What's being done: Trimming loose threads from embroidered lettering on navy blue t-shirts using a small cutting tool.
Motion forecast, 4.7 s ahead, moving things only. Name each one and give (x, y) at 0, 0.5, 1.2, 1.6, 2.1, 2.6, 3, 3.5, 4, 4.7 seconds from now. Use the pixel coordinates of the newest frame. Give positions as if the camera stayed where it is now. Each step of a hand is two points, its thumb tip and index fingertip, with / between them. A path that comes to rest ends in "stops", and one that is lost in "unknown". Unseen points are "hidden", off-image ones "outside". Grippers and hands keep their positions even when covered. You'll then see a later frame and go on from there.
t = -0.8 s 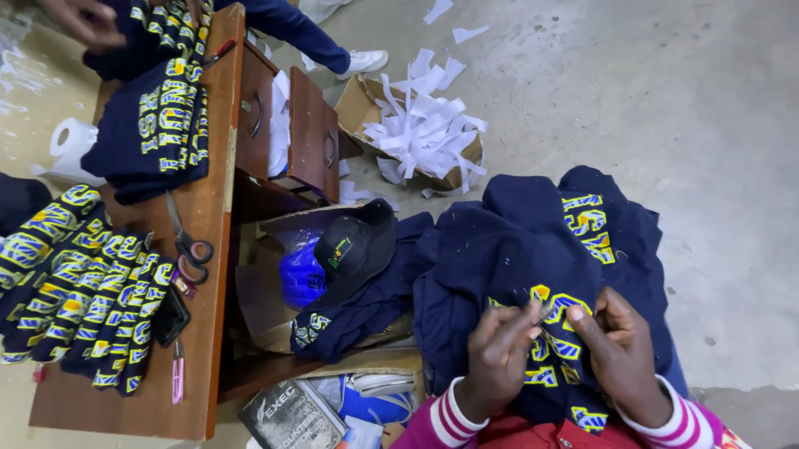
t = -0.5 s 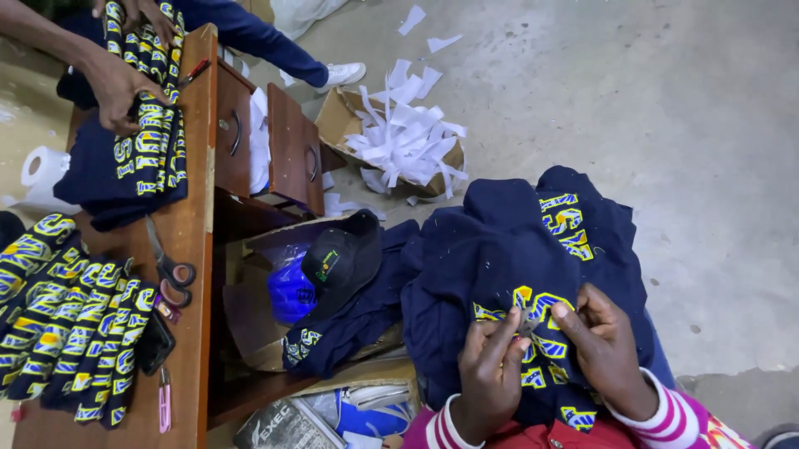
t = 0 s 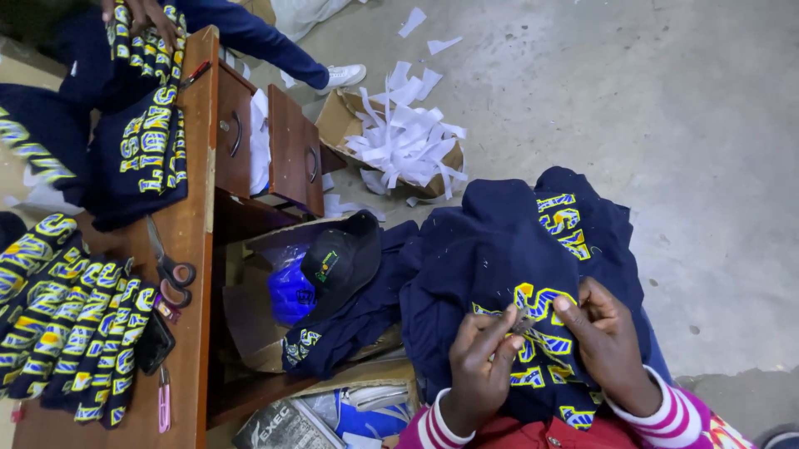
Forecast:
navy t-shirt with embroidered lettering: (512, 309) (516, 308) (516, 308) (516, 308) (519, 307) (516, 307) (519, 306) (519, 303) (534, 301) (535, 304)
small red thread snips: (516, 329) (530, 334) (540, 340) (536, 344) (538, 344) (536, 344) (538, 341) (532, 324) (555, 391) (526, 326)
left hand: (515, 337)/(510, 308) (523, 339)/(521, 313) (537, 351)/(540, 325) (532, 353)/(535, 326) (534, 351)/(540, 328) (527, 344)/(542, 327) (534, 351)/(539, 326) (525, 339)/(529, 311) (570, 385)/(603, 380) (535, 327)/(534, 307)
right hand: (557, 299)/(585, 319) (561, 297)/(586, 318) (560, 298)/(585, 315) (560, 293)/(591, 315) (563, 293)/(594, 315) (560, 292)/(591, 316) (559, 291)/(591, 313) (574, 278)/(584, 289) (584, 277)/(569, 267) (583, 274)/(556, 263)

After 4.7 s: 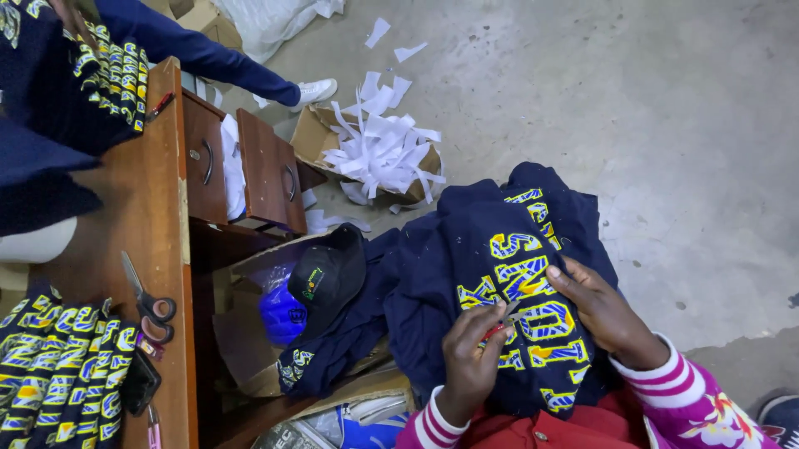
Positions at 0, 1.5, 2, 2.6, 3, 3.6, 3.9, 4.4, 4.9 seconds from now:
small red thread snips: (498, 326) (486, 330) (488, 331) (482, 328) (491, 321) (464, 318) (451, 316) (442, 317) (434, 319)
left hand: (507, 326)/(503, 306) (497, 325)/(489, 305) (493, 330)/(492, 314) (494, 327)/(489, 307) (493, 322)/(494, 307) (529, 439)/(556, 429) (449, 316)/(456, 282) (518, 365)/(535, 344) (443, 311)/(450, 297)
right hand: (547, 269)/(523, 261) (546, 293)/(523, 273) (540, 302)/(518, 288) (538, 310)/(515, 292) (537, 311)/(517, 298) (560, 273)/(540, 285) (547, 289)/(530, 290) (544, 306)/(526, 281) (564, 301)/(547, 277)

